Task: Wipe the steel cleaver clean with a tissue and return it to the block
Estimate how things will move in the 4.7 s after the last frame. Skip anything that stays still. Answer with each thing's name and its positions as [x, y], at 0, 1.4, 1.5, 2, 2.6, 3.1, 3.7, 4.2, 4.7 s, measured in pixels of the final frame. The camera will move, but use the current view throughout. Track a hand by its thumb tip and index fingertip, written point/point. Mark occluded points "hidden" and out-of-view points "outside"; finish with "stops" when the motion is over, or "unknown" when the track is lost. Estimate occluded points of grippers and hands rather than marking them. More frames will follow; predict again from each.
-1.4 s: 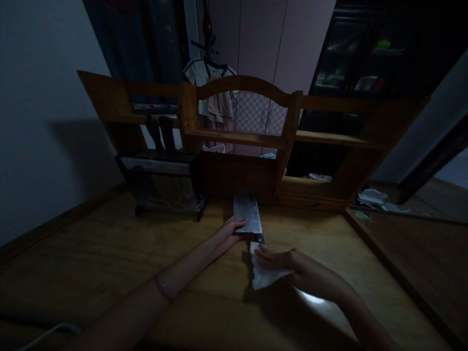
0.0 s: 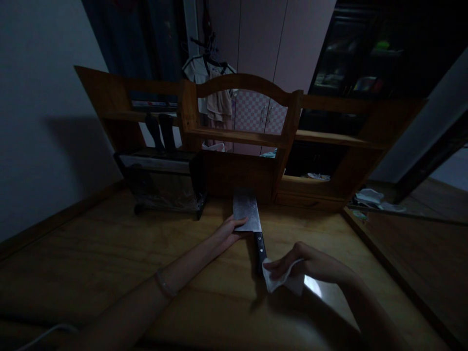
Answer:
steel cleaver with black handle: [250, 220] [248, 217] [248, 216] [248, 219] [249, 221] [248, 219] [248, 220] [244, 208] [244, 216]
white tissue: [282, 276] [259, 243] [258, 243] [263, 249] [276, 227] [260, 250] [270, 235] [256, 238] [264, 273]
left hand: [249, 219]/[249, 215] [249, 219]/[250, 214] [249, 219]/[250, 215] [249, 219]/[249, 215] [249, 218]/[250, 214] [248, 219]/[249, 214] [248, 219]/[249, 214] [244, 211]/[247, 214] [246, 214]/[246, 213]
right hand: [292, 275]/[275, 277] [278, 257]/[258, 232] [279, 261]/[255, 235] [278, 258]/[260, 242] [289, 243]/[272, 229] [281, 263]/[260, 253] [289, 247]/[275, 244] [267, 258]/[252, 249] [287, 275]/[275, 289]

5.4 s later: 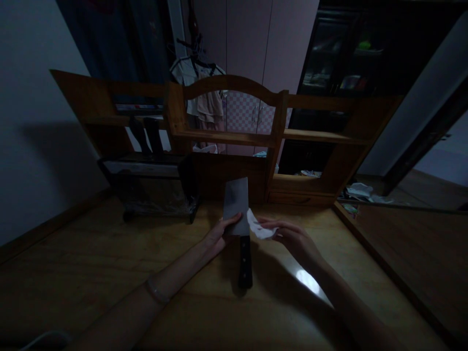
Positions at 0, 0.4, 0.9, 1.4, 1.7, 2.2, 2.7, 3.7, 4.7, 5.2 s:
steel cleaver with black handle: [238, 218] [236, 217] [235, 210] [234, 212] [234, 212] [233, 212] [239, 216] [245, 222] [269, 219] [291, 216]
white tissue: [260, 228] [254, 237] [245, 229] [250, 224] [265, 240] [284, 271] [258, 214] [252, 283] [252, 283] [268, 273]
left hand: [242, 215]/[244, 214] [235, 210]/[237, 212] [238, 212]/[240, 213] [236, 214]/[236, 211] [235, 212]/[235, 208] [233, 212]/[233, 209] [239, 218]/[239, 214] [247, 222]/[247, 220] [253, 233]/[257, 218] [267, 275]/[271, 256]
right hand: [277, 232]/[265, 227] [265, 242]/[252, 237] [256, 248]/[246, 227] [262, 242]/[252, 224] [272, 239]/[265, 251] [281, 250]/[295, 260] [272, 227]/[264, 214] [277, 250]/[261, 221] [274, 223]/[272, 217] [290, 217]/[289, 216]

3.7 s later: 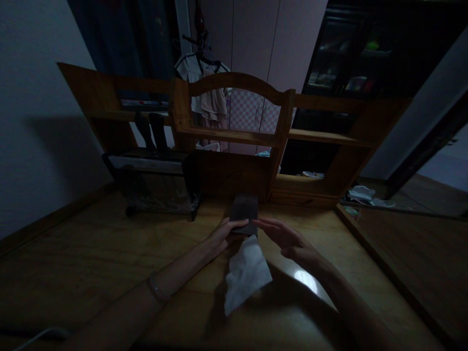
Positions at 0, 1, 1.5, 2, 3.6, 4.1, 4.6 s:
steel cleaver with black handle: [246, 221] [271, 219] [292, 217] [298, 219] [295, 216] [289, 217] [284, 218]
white tissue: [246, 273] [246, 273] [269, 273] [272, 239] [281, 246] [279, 247] [277, 249]
left hand: [248, 222]/[248, 220] [255, 232]/[259, 217] [268, 275]/[272, 256] [257, 243]/[274, 222] [260, 252]/[283, 242] stops
right hand: [279, 250]/[264, 221] [276, 223]/[274, 217] [292, 218]/[291, 217] [296, 219]/[302, 220] [291, 218]/[293, 220] [287, 219]/[288, 218] unknown

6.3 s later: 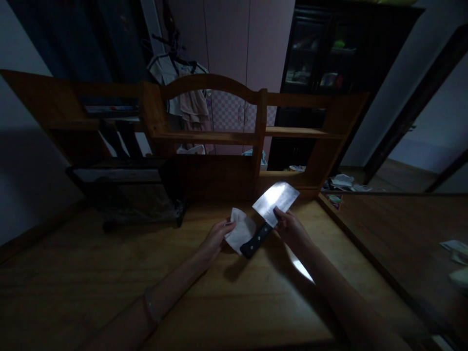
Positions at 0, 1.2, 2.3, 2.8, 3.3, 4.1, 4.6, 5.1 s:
steel cleaver with black handle: [273, 209] [283, 209] [295, 198] [289, 205] [284, 207] [280, 210] [278, 211] [270, 213]
white tissue: [240, 230] [245, 238] [243, 226] [233, 215] [252, 222] [232, 211] [258, 237] [257, 242]
left hand: [239, 225]/[241, 224] [243, 233]/[248, 228] [237, 226]/[241, 222] [227, 218]/[230, 213] [233, 244]/[255, 219] [225, 219]/[225, 200] [248, 248]/[264, 233] [255, 258]/[271, 245]
right hand: [275, 209]/[275, 208] [283, 210]/[287, 210] [293, 202]/[294, 201] [287, 207]/[290, 207] [283, 209]/[285, 209] unknown

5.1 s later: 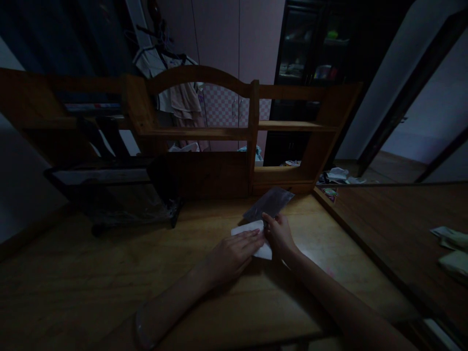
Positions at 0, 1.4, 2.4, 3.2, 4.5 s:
steel cleaver with black handle: [266, 209] [269, 215] [271, 205] [282, 201] [272, 205]
white tissue: [254, 239] [224, 248] [257, 234] [249, 222] [250, 224]
left hand: [252, 255]/[267, 241] [222, 230]/[231, 242] [245, 248]/[266, 238] [239, 241]/[260, 227] [239, 250]/[258, 232]
right hand: [263, 213]/[266, 214] [271, 212]/[278, 213] [269, 209]/[271, 209] [282, 203]/[283, 202] [273, 207]/[274, 208]

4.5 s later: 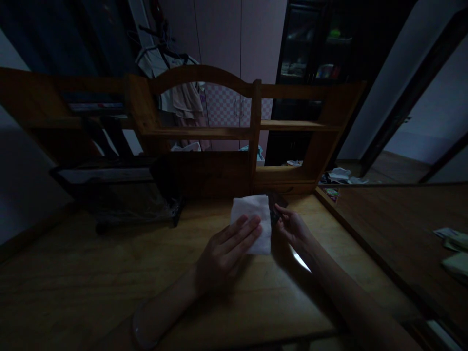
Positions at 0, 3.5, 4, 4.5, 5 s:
steel cleaver with black handle: [273, 205] [267, 208] [272, 202] [275, 204] [262, 211]
white tissue: [252, 223] [246, 228] [259, 246] [232, 227] [258, 247]
left hand: [241, 249]/[260, 231] [239, 231]/[244, 228] [245, 238]/[251, 234] [224, 225]/[226, 219] [247, 238]/[254, 234]
right hand: [275, 206]/[276, 207] [271, 205]/[271, 206] [274, 201]/[275, 199] [276, 202]/[277, 202] [265, 209]/[264, 208]

